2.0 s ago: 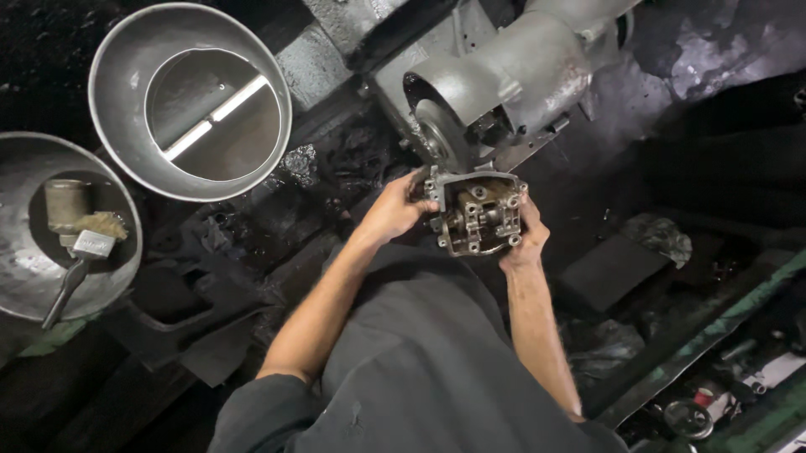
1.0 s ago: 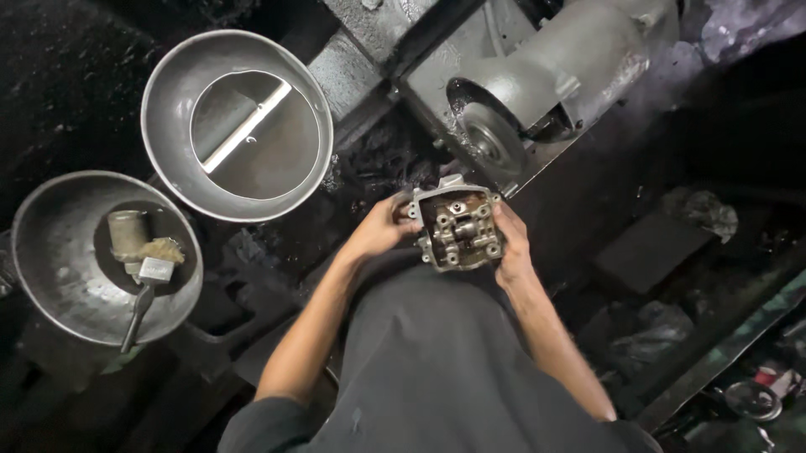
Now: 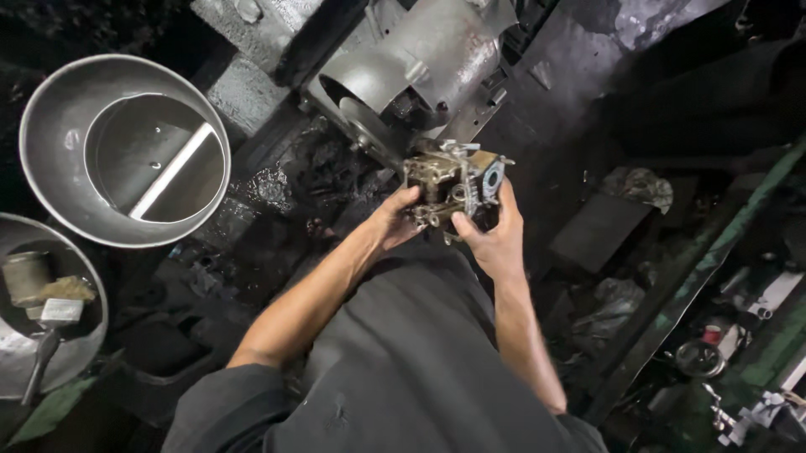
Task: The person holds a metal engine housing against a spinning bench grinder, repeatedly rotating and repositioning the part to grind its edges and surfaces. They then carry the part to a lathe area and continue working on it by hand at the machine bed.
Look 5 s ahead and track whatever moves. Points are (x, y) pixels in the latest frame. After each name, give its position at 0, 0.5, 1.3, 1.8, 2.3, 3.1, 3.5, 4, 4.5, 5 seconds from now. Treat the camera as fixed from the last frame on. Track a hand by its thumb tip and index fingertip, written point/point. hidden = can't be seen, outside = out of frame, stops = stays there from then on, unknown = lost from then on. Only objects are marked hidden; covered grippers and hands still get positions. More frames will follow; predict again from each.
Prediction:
metal engine cylinder head housing: (455, 189) (432, 190) (405, 194) (382, 200) (415, 203) (407, 193) (422, 199) (420, 193) (391, 196) (436, 217)
left hand: (414, 192)/(446, 176) (406, 194)/(428, 185) (378, 197)/(403, 196) (363, 211)/(367, 191) (390, 192)/(405, 191) (390, 177)/(402, 172) (396, 185)/(409, 179) (386, 178)/(409, 169) (359, 189)/(375, 177) (416, 219)/(416, 181)
right hand: (452, 221)/(481, 174) (427, 210)/(449, 166) (413, 201)/(419, 172) (404, 213)/(403, 173) (442, 214)/(442, 175) (434, 198)/(432, 158) (448, 202)/(446, 169) (431, 197)/(436, 158) (409, 196)/(408, 161) (454, 196)/(439, 173)

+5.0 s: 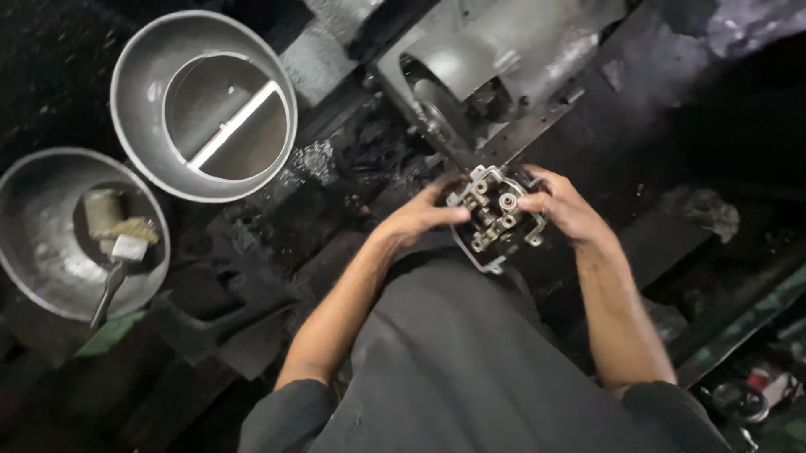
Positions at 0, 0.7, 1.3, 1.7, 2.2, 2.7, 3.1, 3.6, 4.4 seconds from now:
metal engine cylinder head housing: (495, 218) (503, 202) (468, 193) (497, 190) (444, 189) (452, 200) (494, 199) (472, 190) (526, 190)
left hand: (475, 217)/(478, 179) (479, 178)/(491, 180) (457, 176)/(471, 176) (468, 185)/(483, 181) (424, 188)/(440, 178) (414, 188)/(440, 187) (459, 204)/(467, 176) (456, 183)/(464, 175) (482, 183)/(497, 170)
right hand: (520, 200)/(505, 174) (500, 218)/(526, 192) (495, 197)/(499, 172) (526, 193)/(528, 167) (471, 170)/(459, 164) (486, 192)/(466, 178) (540, 192)/(525, 170) (504, 183)/(498, 155) (558, 199)/(561, 159)

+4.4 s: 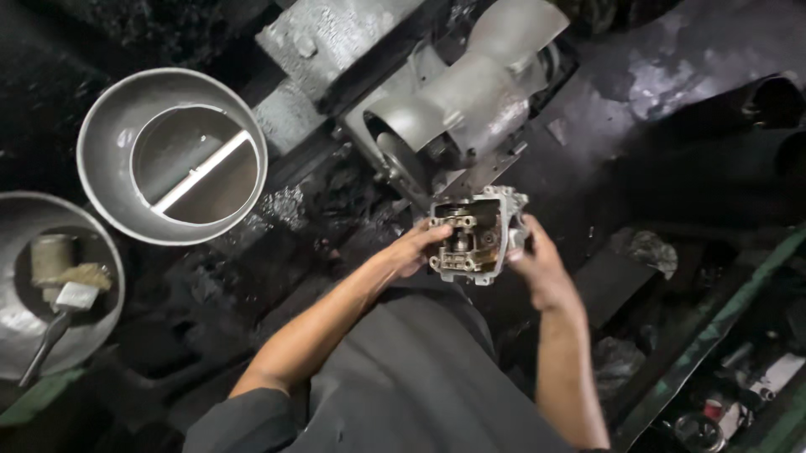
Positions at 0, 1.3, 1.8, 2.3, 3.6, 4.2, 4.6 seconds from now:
metal engine cylinder head housing: (476, 234) (424, 232) (424, 228) (437, 224) (425, 228) (421, 254) (440, 251)
left hand: (436, 228)/(451, 217) (398, 227)/(396, 222) (387, 219)/(395, 217) (397, 228)/(417, 222) (399, 201)/(426, 202) (409, 251)/(408, 212) (415, 255)/(406, 225)
right hand: (502, 242)/(504, 207) (451, 224)/(428, 219) (450, 221)/(430, 215) (464, 219)/(465, 210) (436, 224)/(459, 206) (450, 252)/(451, 229) (481, 234)/(448, 229)

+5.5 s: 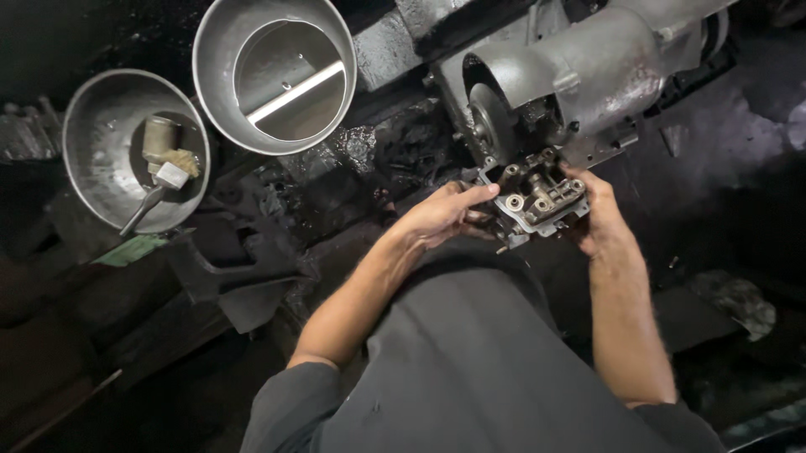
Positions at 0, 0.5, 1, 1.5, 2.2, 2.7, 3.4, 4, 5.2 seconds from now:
metal engine cylinder head housing: (535, 199) (539, 207) (540, 245) (513, 208) (427, 198) (433, 248) (629, 452) (673, 330) outside
left hand: (494, 186)/(502, 199) (500, 197)/(506, 195) (499, 241)/(524, 221) (476, 179)/(525, 203) (402, 176)/(448, 195) (391, 254)/(447, 233) (603, 365)/(639, 406) (704, 300)/(746, 321) outside
right hand: (568, 166)/(545, 173) (577, 195)/(557, 193) (559, 255)/(605, 241) (485, 212)/(558, 213) (401, 206)/(454, 199) (417, 274)/(474, 275) outside (746, 443)/(757, 428) outside

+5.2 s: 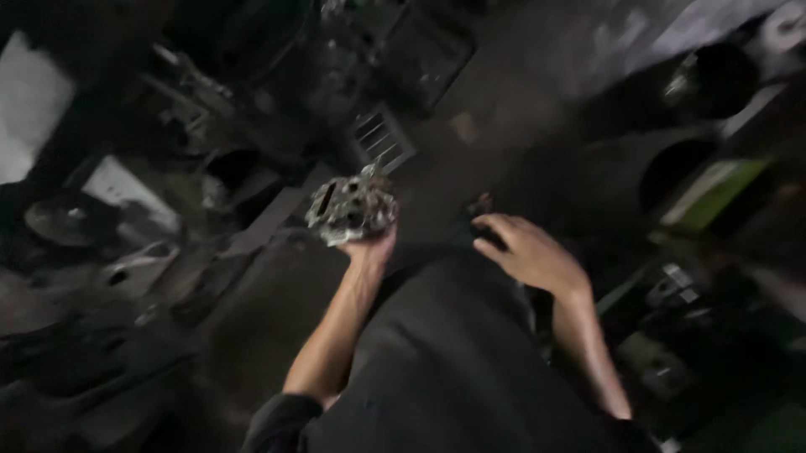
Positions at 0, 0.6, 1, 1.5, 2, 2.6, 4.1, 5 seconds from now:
metal engine cylinder head housing: (353, 208) (364, 158) (311, 198) hidden hidden (352, 273) outside outside
left hand: (327, 202)/(348, 182) (363, 150)/(369, 137) (289, 146)/(293, 129) (221, 137)/(220, 117) (201, 146)/(198, 125) (286, 294)/(269, 281) outside outside
right hand: (476, 240)/(477, 218) (472, 109)/(464, 101) (375, 16)/(365, 13) unknown

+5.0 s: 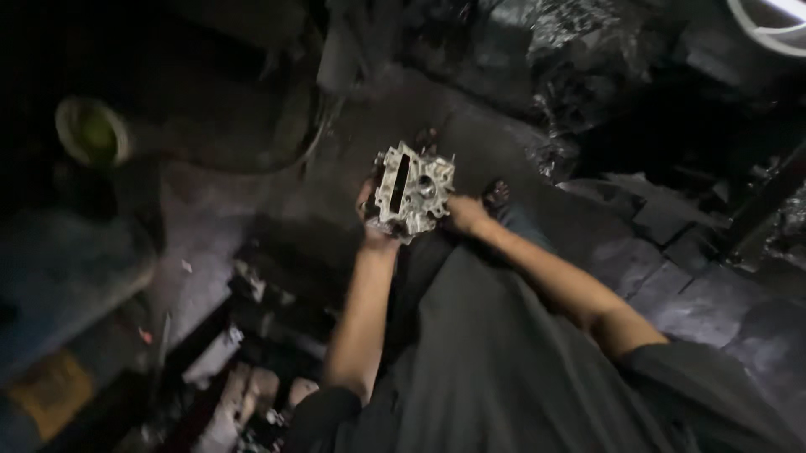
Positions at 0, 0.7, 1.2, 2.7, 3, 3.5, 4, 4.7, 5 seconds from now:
metal engine cylinder head housing: (411, 190) (507, 75) (520, 54) (538, 45) (549, 23) (549, 20) (548, 28) (536, 56) (530, 56)
left hand: (374, 184)/(400, 167) (477, 46)/(505, 47) (521, 23)/(538, 32) (547, 31)/(542, 18) (557, 22)/(559, 7) (557, 26)/(561, 9) (549, 22)/(546, 16) (545, 48)/(541, 37) (539, 49)/(541, 36)
right hand: (436, 223)/(437, 203) (515, 119)/(523, 115) (545, 59)/(562, 50) (546, 37)/(552, 16) (556, 7)/outside (560, 6)/(563, 1) (553, 17)/(559, 10) (547, 45)/(544, 47) (536, 34)/(546, 31)

